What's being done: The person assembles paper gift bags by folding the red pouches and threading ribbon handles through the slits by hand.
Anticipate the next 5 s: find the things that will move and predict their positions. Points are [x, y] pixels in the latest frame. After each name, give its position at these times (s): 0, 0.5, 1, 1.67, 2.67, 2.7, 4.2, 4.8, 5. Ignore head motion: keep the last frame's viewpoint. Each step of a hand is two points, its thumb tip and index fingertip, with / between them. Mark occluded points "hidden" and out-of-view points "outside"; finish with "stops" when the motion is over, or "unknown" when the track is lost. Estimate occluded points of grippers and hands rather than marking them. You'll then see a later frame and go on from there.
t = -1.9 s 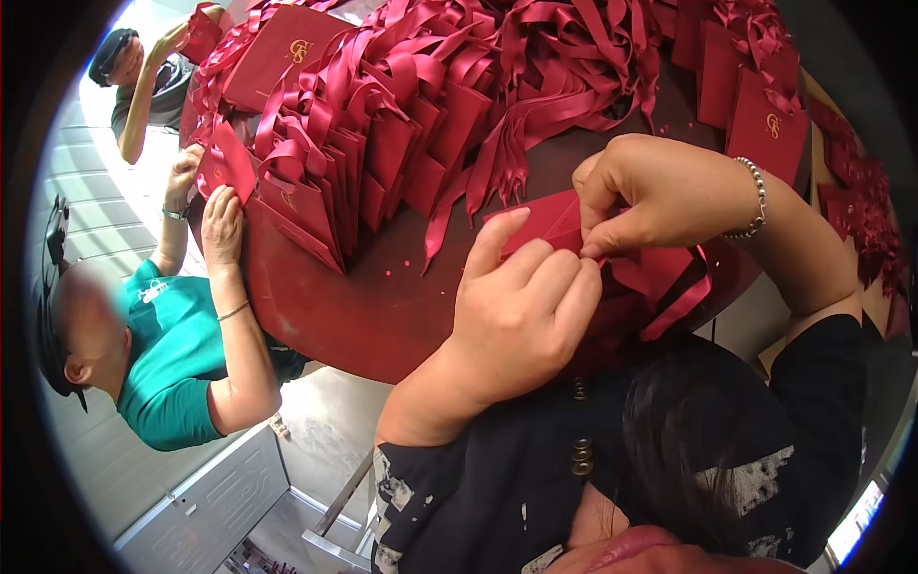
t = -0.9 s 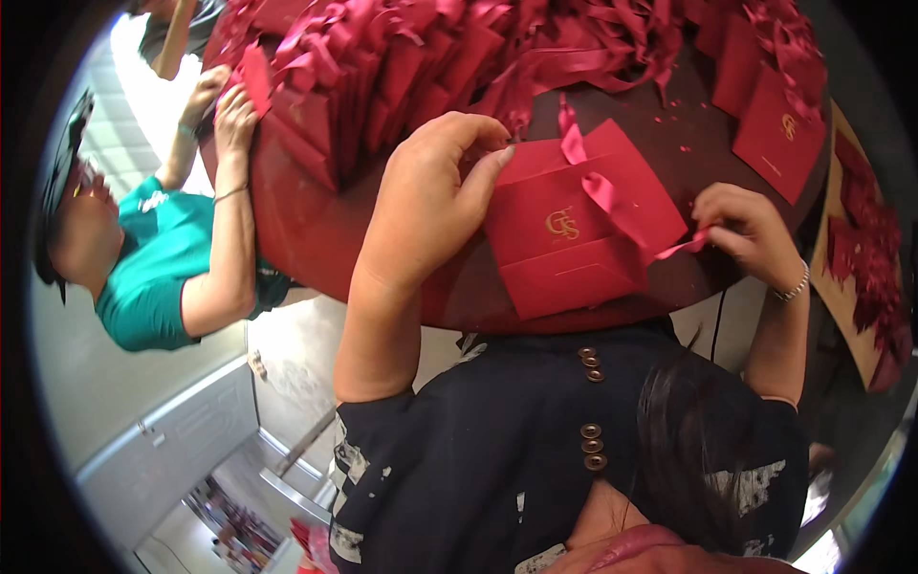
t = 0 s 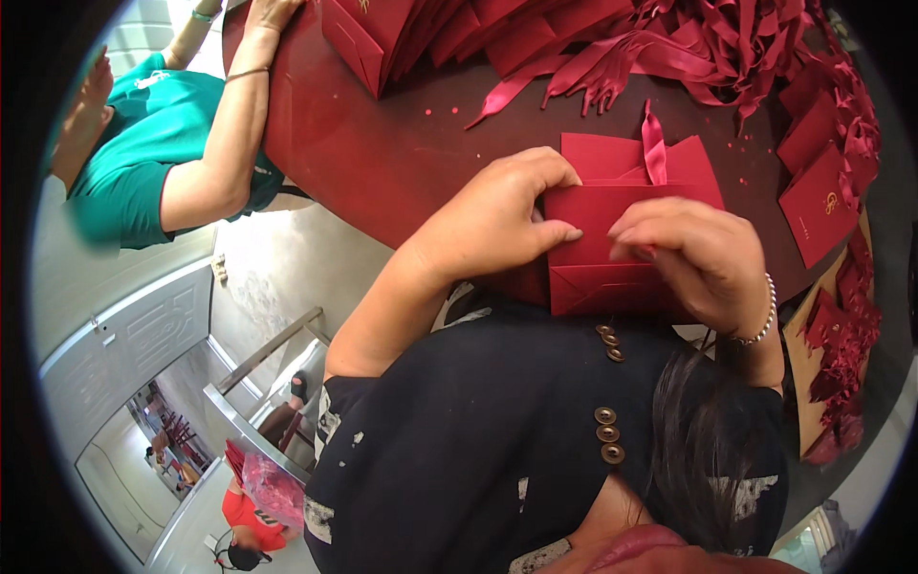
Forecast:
red paper gift bag with gold logo: [614, 251] [611, 242] [610, 243] [609, 246] [594, 247] stops
red satin ribbon handle: [654, 155] [641, 142] [638, 140] [639, 141] [640, 141] [640, 137] [638, 143] [642, 160] [644, 150]
left hand: [566, 234]/[568, 189] [568, 193]/[571, 194] [571, 190]/[571, 198] [572, 195]/[568, 192] [587, 201]/[581, 189] [588, 201]/[582, 191] [564, 196]/[563, 192] [575, 200]/[577, 194] [582, 203]/[582, 198]
right hand: [650, 232]/[636, 218] [632, 206]/[624, 195] [622, 213]/[613, 196] [611, 215]/[613, 206] [607, 205]/[611, 203] [608, 205]/[612, 202] [598, 212]/[599, 202] [601, 224]/[596, 209] [604, 215]/[601, 200]

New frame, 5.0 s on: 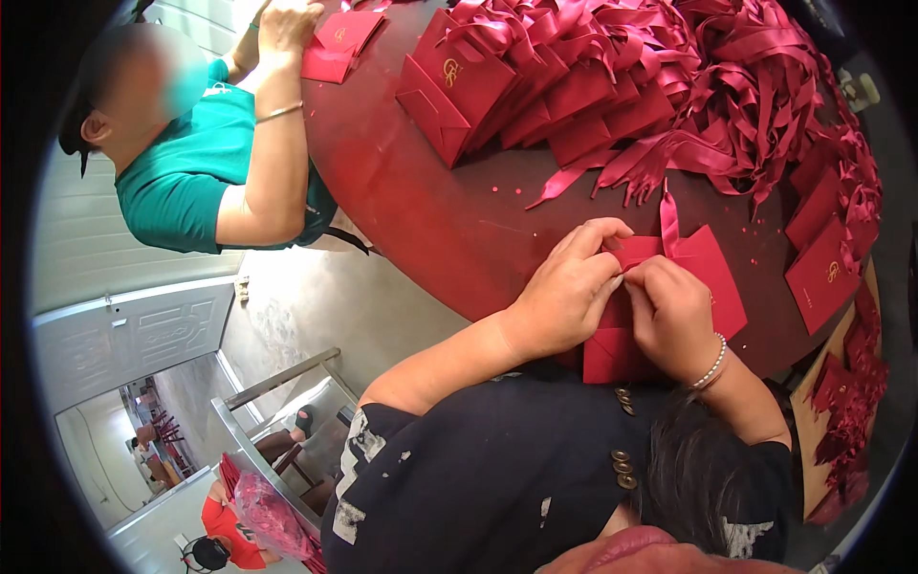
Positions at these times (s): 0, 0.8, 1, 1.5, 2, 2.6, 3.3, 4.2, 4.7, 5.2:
red paper gift bag with gold logo: [617, 319] [636, 334] [635, 335] [656, 344] [654, 355] [666, 341] [663, 344] [710, 235] [627, 273] [629, 297]
red satin ribbon handle: [670, 237] [692, 236] [692, 233] [725, 337] [652, 311] [675, 311] [667, 312] [679, 115] [637, 179] [522, 222]
left hand: [614, 282]/[615, 278] [610, 297]/[620, 283] [615, 303]/[624, 288] [618, 310]/[626, 302] [619, 328]/[625, 316] [632, 316]/[636, 296] [628, 311]/[627, 298] [597, 211]/[604, 175] [600, 233]/[598, 200] [612, 271]/[597, 228]
right hand: [632, 292]/[630, 280] [647, 304]/[650, 287] [660, 315]/[663, 290] [642, 310]/[644, 303] [672, 179]/[671, 179] [711, 263]/[715, 271] [692, 277]/[702, 294] [706, 314]/[725, 271] [690, 253]/[694, 230] [690, 177]/[688, 169]

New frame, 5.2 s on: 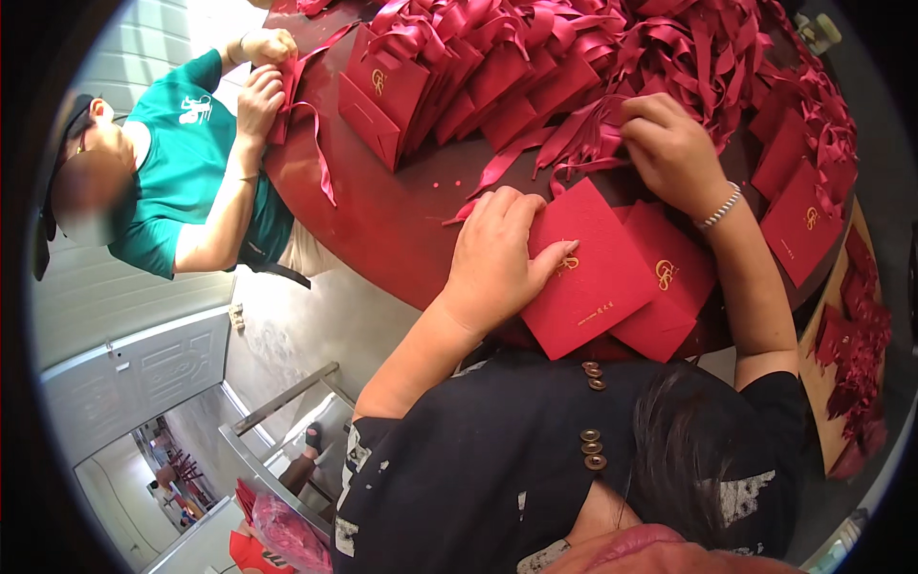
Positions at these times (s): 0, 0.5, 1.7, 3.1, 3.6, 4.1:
red paper gift bag with gold logo: [585, 270] [582, 276] [580, 283] [634, 203] [626, 265] [591, 280]
red satin ribbon handle: [466, 212] [563, 183] [481, 223] hidden [519, 206] [488, 216]
red satin ribbon handle: hidden [675, 187] [659, 167] hidden hidden [665, 150]
left hand: [564, 247]/[541, 207] [571, 255]/[542, 218] [576, 245]/[557, 217] [630, 222]/[598, 205] [627, 244]/[600, 223] [591, 244]/[564, 222]
right hand: [634, 140]/[629, 132] [696, 204]/[695, 184] [613, 238]/[584, 216] [621, 144]/[608, 130] [631, 190]/[613, 176] [635, 200]/[630, 187]

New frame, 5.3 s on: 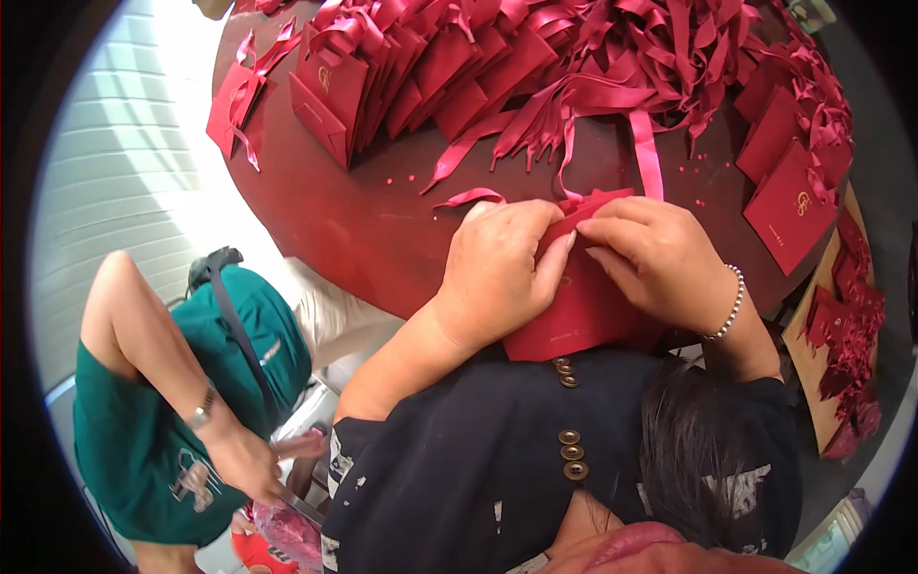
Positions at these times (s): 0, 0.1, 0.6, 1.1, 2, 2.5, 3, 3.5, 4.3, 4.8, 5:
red paper gift bag with gold logo: [577, 294] [582, 301] [622, 305] [612, 305] [561, 289] [556, 299] [581, 284] [570, 292] stops
red satin ribbon handle: [476, 197] [485, 195] [528, 201] [525, 198] [521, 193] [518, 195] [515, 187] [516, 189] [509, 188] [516, 188] [516, 185]
red satin ribbon handle: [645, 155] [649, 152] [649, 151] [648, 145] [623, 258] [692, 273] [662, 213] [623, 213] [618, 203] stops
left hand: [564, 241]/[557, 220] [570, 249]/[566, 226] [590, 284]/[593, 273] [586, 283]/[593, 276] [520, 263]/[515, 222] [511, 273]/[516, 242] [522, 267]/[520, 225] [522, 252]/[526, 224] [515, 243]/[528, 232] stops
right hand: [595, 249]/[592, 231] [601, 251]/[599, 236] [615, 278]/[628, 267] [602, 267]/[607, 263] [693, 274]/[698, 254] [795, 348]/[793, 330] [790, 233]/[779, 204] [576, 264]/[563, 251] [570, 247]/[570, 239] [568, 249]/[564, 239] [558, 250]/[557, 239]

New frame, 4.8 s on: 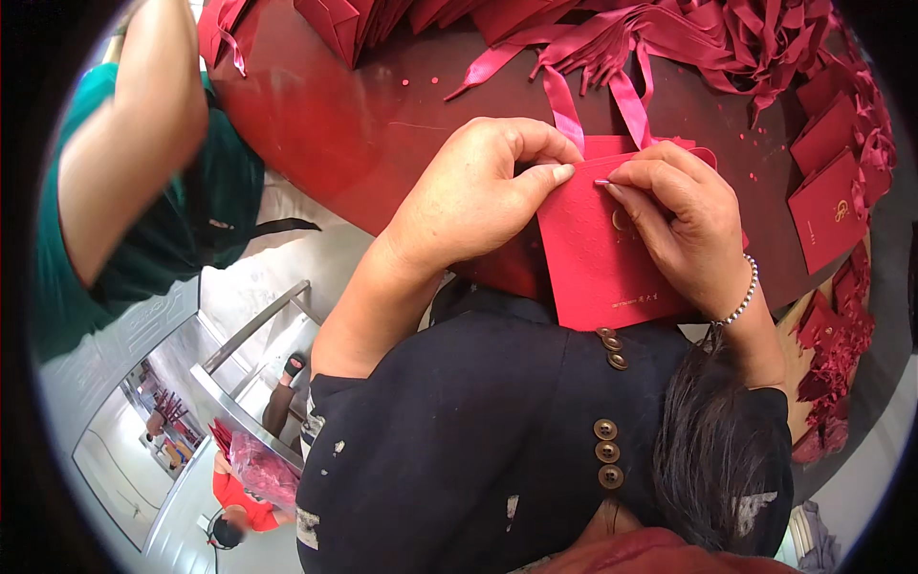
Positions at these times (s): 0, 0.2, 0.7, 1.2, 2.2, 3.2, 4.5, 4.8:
red paper gift bag with gold logo: [608, 247] [606, 245] [602, 249] [611, 266] [671, 270] [666, 258] [673, 258] [671, 242]
red satin ribbon handle: [565, 112] [565, 108] [564, 101] [581, 112] [632, 118] [637, 146] [642, 144] [614, 129]
red satin ribbon handle: [696, 155] [693, 152] [722, 162] [717, 184] [665, 254] [694, 239] [690, 227] [687, 198]
left hand: [562, 173]/[574, 163] [562, 173]/[574, 161] [567, 179]/[572, 159] [578, 185]/[589, 167] [610, 222]/[654, 185] [586, 218]/[612, 196] [592, 224]/[617, 202] [580, 211]/[593, 187]
right hand: [619, 194]/[619, 181] [609, 193]/[612, 180] [606, 195]/[604, 181] [601, 207]/[598, 188] [625, 205]/[623, 197] [682, 133]/[693, 154] [684, 140]/[694, 141] [746, 108]/[730, 126]

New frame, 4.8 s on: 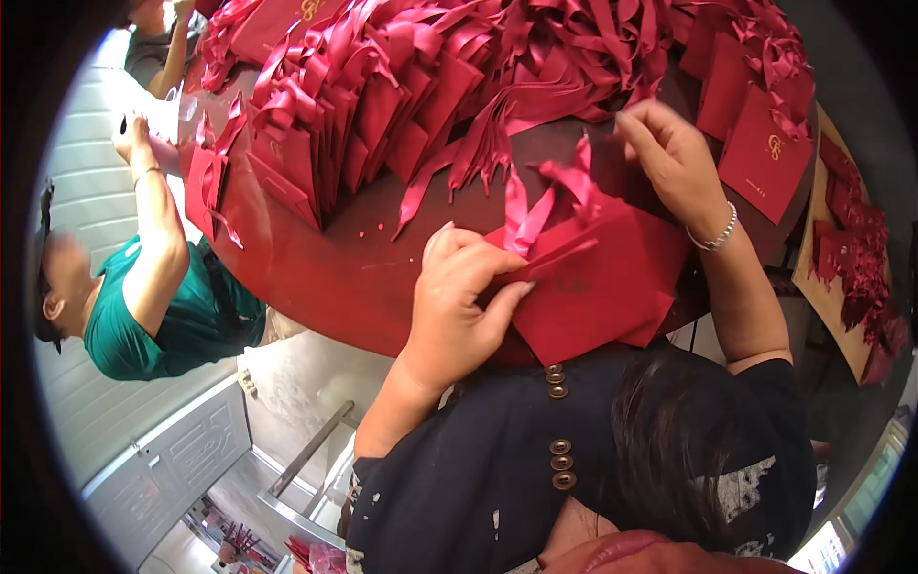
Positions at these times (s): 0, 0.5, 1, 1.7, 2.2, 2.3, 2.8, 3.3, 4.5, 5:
red paper gift bag with gold logo: [577, 287] [719, 149] [738, 135] [742, 61] [740, 98] stops
red paper gift bag with gold logo: [657, 258] [657, 258] [657, 258] [657, 258] [657, 258] [617, 267] [592, 235] [535, 227] [543, 297] [558, 297]
red satin ribbon handle: [567, 251] [738, 93] [759, 100] [757, 32] [755, 65] stops
left hand: [517, 287]/[515, 267] [511, 246]/[514, 214] [594, 551]/[652, 526] [588, 551]/[629, 544] [548, 335]/[545, 310] [527, 294]/[515, 259] [533, 291]/[525, 253] [488, 266]/[489, 257] [548, 276]/[535, 239] [551, 279]/[543, 243]
right hand: [624, 125]/[621, 148] [757, 183]/[754, 157] [707, 179]/[755, 134] [716, 93]/[753, 58] [705, 177]/[711, 137] [659, 249]/[656, 197] [637, 185]/[629, 167] [600, 150]/[583, 139] [529, 166]/[505, 158] [528, 177]/[523, 171]

